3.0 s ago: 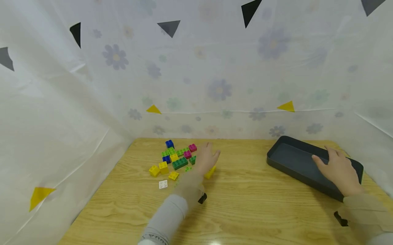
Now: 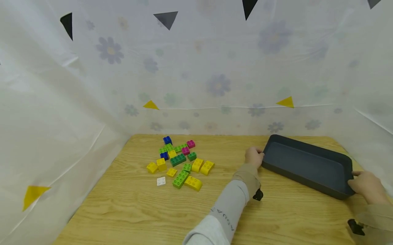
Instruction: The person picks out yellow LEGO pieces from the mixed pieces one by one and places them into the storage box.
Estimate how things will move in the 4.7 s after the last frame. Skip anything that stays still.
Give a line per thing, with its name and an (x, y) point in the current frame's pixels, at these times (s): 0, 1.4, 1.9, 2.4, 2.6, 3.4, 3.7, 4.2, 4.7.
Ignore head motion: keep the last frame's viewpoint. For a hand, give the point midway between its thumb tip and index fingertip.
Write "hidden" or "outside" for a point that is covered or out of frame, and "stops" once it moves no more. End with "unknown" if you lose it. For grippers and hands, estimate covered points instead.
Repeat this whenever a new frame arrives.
dark gray storage tray: (306, 165) (287, 165) (277, 165) (268, 166) (266, 166) (255, 168) stops
left hand: (265, 153) (247, 164) (239, 169) (231, 172) (230, 173) (218, 177) (218, 177) (218, 177) (202, 154)

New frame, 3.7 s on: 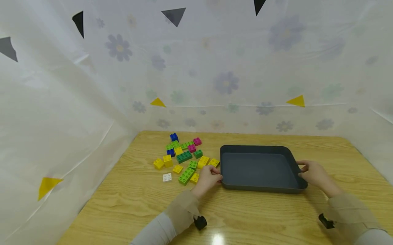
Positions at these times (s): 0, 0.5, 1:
left hand: (223, 176) (223, 175) (208, 152)

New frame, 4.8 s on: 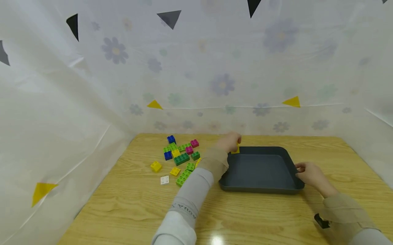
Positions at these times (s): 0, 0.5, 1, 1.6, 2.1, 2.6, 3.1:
tall yellow square LEGO brick: (236, 148) (240, 154) stops
left hand: (239, 146) (243, 152) (244, 155) (244, 155) (248, 154) (249, 142) (233, 131)

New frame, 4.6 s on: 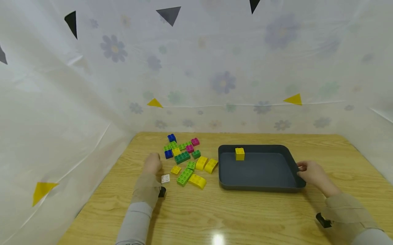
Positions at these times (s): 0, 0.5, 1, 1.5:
left hand: (161, 162) (161, 165) (163, 162) (178, 149)

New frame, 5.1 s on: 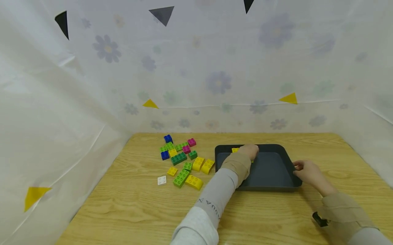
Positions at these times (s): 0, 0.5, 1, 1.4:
left hand: (256, 157) (258, 159) (268, 148) (254, 133)

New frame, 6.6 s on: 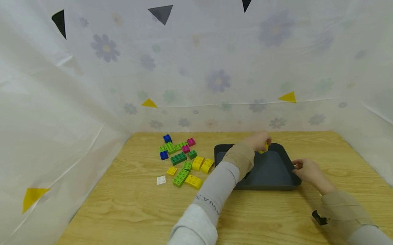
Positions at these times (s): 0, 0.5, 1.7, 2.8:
yellow square LEGO brick: (263, 148) (264, 158) (262, 163) (262, 160)
left hand: (270, 148) (270, 157) (273, 164) (238, 126)

